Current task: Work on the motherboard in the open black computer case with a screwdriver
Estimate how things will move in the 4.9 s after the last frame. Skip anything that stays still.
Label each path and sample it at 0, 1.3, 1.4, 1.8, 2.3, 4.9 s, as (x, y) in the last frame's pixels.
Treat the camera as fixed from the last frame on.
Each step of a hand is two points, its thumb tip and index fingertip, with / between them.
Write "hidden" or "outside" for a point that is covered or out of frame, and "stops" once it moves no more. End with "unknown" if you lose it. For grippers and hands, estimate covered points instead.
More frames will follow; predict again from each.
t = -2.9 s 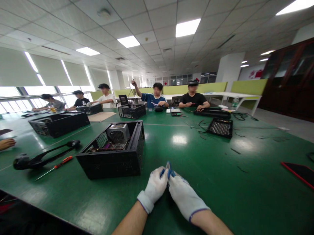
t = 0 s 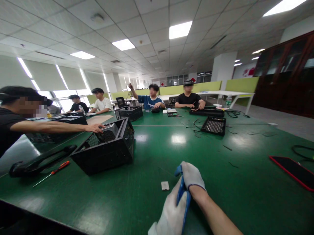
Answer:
right hand: (184, 163)/(177, 174) (182, 166)/(176, 174) (183, 166)/(177, 175) (190, 164)/(185, 171) (190, 164)/(186, 171) (172, 158)/(168, 160)

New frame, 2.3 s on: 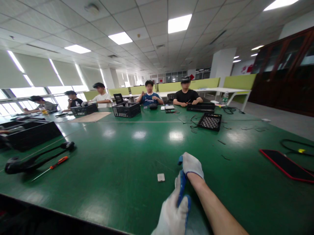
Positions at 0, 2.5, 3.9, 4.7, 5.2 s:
pair of white and blue work gloves: hidden (153, 160) hidden (162, 157) (162, 159)
left hand: (186, 195)/(180, 178) (163, 158)/(161, 153) unknown
right hand: (185, 157)/(181, 163) (167, 151)/(164, 154) unknown

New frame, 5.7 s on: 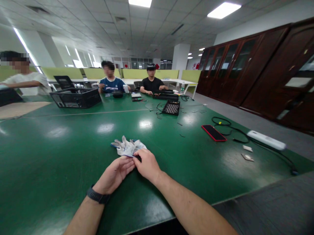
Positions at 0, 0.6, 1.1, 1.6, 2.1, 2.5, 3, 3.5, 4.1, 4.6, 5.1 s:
smartphone in red case: (214, 133) (214, 133) (212, 132) (211, 131) (160, 135) (128, 140) (124, 147) (123, 147) (123, 151) stops
pair of white and blue work gloves: (130, 148) (111, 145) stops
left hand: (130, 159)/(134, 156) (113, 148)/(117, 148) (120, 148)/(122, 149) (123, 149)/(125, 151) (132, 151)/(141, 154) unknown
right hand: (134, 158)/(132, 157) (152, 149)/(151, 146) (206, 134)/(219, 134) (207, 134)/(221, 134) (163, 143)/(169, 137) (135, 153)/(143, 140) (138, 157)/(140, 143) (141, 157)/(139, 144) (140, 158)/(143, 145) (138, 164)/(144, 139) (138, 163)/(142, 139)

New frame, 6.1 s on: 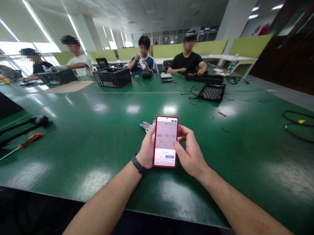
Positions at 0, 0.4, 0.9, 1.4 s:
right hand: (174, 142)/(178, 127) (172, 149)/(177, 127) (170, 152)/(176, 128) (169, 152)/(175, 128)

